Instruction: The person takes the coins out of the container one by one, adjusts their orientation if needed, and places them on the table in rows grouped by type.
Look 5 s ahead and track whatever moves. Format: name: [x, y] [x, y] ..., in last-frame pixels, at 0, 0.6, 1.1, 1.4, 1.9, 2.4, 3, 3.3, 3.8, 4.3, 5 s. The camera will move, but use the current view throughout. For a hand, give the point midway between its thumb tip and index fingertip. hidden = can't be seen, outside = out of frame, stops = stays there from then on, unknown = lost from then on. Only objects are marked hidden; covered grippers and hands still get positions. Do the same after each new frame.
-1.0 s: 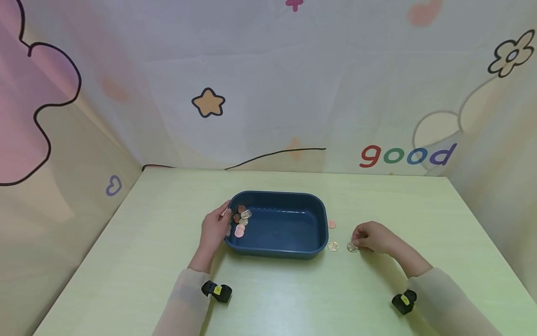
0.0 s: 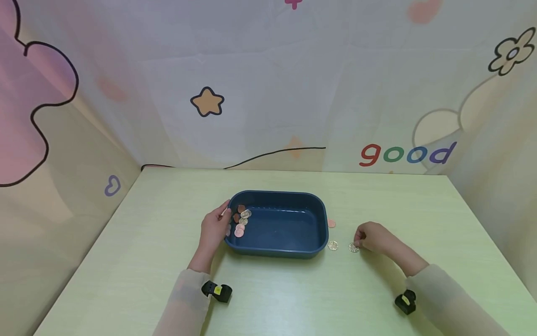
right hand: [354, 239] [353, 236] [349, 216] [338, 205] [313, 195] [280, 197] [258, 209] [251, 217] [245, 223] [244, 226] [249, 215]

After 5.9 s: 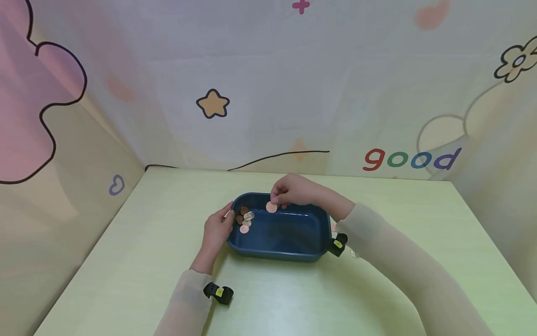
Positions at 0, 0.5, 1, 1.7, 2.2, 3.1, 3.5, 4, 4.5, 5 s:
copper coin: [272, 206] [308, 212] [335, 218] [348, 226] stops
right hand: [276, 201] [310, 207] [335, 213] [348, 221] [350, 222] [350, 223] [350, 222] [349, 222] [350, 220] [349, 211]

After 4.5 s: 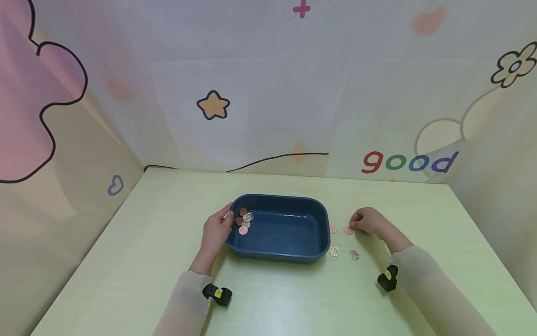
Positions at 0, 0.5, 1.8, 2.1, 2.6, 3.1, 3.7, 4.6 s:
right hand: [349, 222] [347, 213] [276, 193] [264, 201] [253, 209] [251, 214] stops

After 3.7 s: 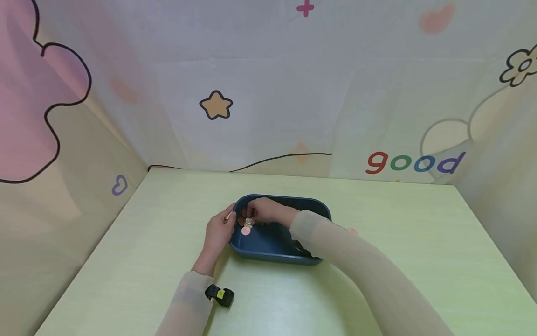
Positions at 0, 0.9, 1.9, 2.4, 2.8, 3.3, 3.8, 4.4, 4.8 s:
gold coin: [249, 220] [250, 222] [264, 209] [292, 208] [308, 217] [329, 228] [354, 240] [371, 251] [379, 255]
right hand: [255, 217] [256, 217] [269, 203] [296, 204] [313, 213] [330, 224] [353, 235] [370, 243] [377, 246]

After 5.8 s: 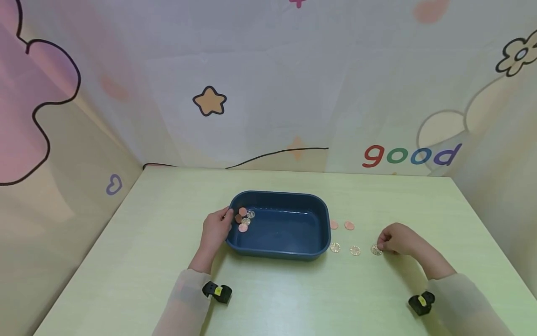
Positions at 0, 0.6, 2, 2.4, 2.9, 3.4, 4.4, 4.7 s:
right hand: [375, 242] [375, 242] [326, 196] [300, 191] [271, 192] [255, 205] [244, 215] [247, 215]

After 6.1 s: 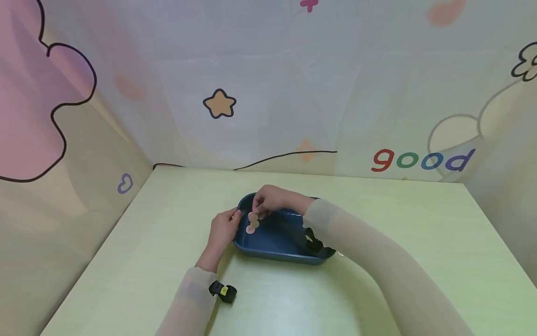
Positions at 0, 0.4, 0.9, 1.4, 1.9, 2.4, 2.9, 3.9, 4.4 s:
copper coin: [253, 217] [260, 214] [281, 211] [311, 211] [351, 217] [369, 224] [377, 229] stops
right hand: [259, 210] [265, 207] [285, 205] [314, 206] [351, 213] [368, 220] [375, 223] [379, 227] [379, 226]

